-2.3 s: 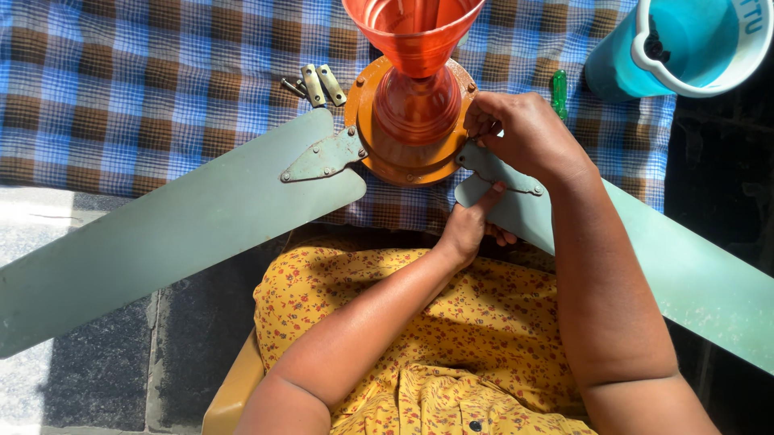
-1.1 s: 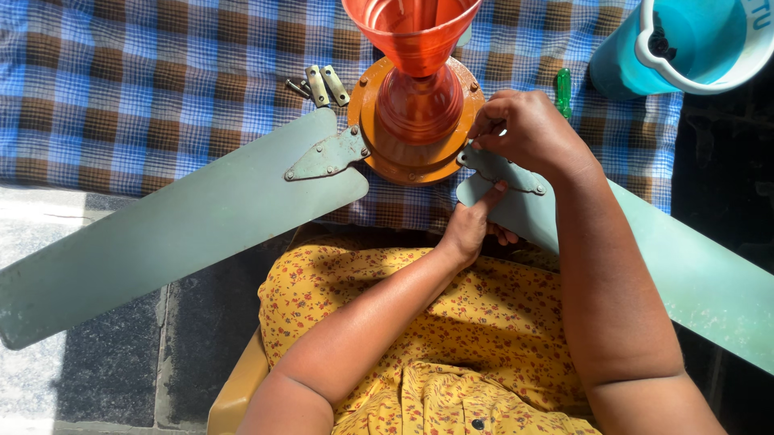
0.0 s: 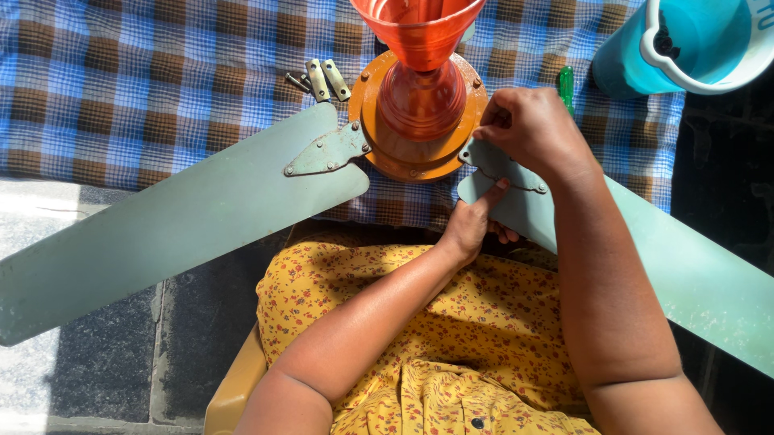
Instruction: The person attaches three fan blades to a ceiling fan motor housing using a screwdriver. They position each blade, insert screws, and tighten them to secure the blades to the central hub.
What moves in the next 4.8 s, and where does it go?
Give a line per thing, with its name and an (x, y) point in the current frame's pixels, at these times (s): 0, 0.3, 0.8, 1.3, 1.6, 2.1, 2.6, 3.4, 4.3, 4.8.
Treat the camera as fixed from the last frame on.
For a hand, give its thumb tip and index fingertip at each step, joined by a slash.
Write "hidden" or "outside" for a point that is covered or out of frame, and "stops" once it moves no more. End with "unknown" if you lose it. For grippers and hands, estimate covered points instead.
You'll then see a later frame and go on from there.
pale green fan blade: (651, 251) (649, 252) (649, 251) (648, 252) (647, 252) (649, 252) (649, 257) (630, 244) (638, 251) (637, 253)
right hand: (481, 134)/(491, 120) (482, 136)/(477, 124) (481, 134)/(480, 122) (472, 133)/(488, 113) (476, 139)/(496, 130) (482, 131)/(487, 116) (472, 133)/(478, 116) (576, 132)/(580, 128) (472, 149)/(461, 138) (460, 154)/(475, 142)

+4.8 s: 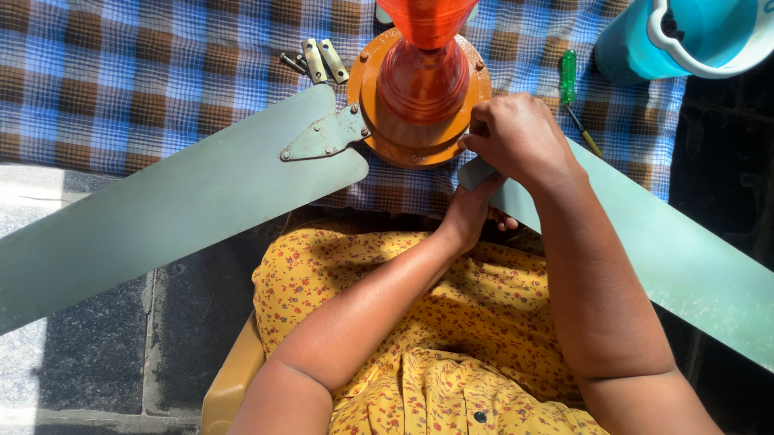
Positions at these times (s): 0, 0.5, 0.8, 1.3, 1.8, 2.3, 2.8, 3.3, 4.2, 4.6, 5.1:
thin yellow screwdriver: (588, 139) (588, 139) (588, 139) (588, 139) (588, 139) (588, 139) (588, 139) (588, 139) (586, 136) (534, 63) (511, 75)
right hand: (466, 145)/(481, 132) (472, 141)/(470, 127) (477, 141)/(467, 131) (472, 142)/(465, 130) (469, 144)/(477, 130) (469, 145)/(471, 124) (462, 140)/(471, 124) (458, 146)/(471, 123) (582, 121)/(594, 115) (534, 59)/(540, 65) (510, 81)/(508, 72)

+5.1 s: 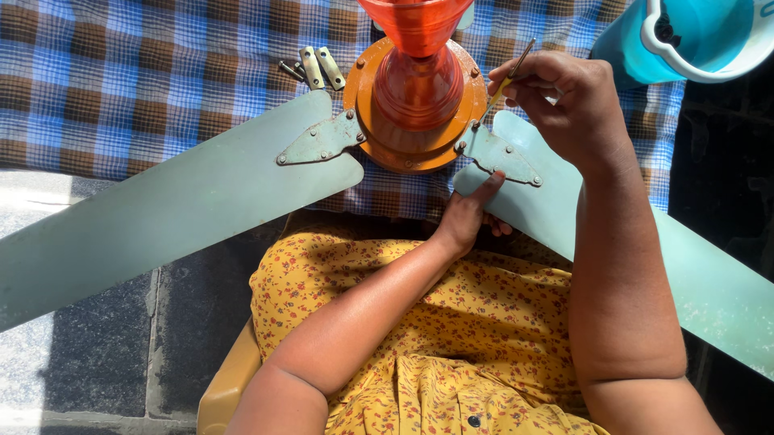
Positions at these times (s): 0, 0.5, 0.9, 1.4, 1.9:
right hand: (505, 88)/(503, 79) (504, 92)/(505, 90) (485, 87)/(508, 81) (476, 102)/(496, 96) (482, 101)/(507, 100)

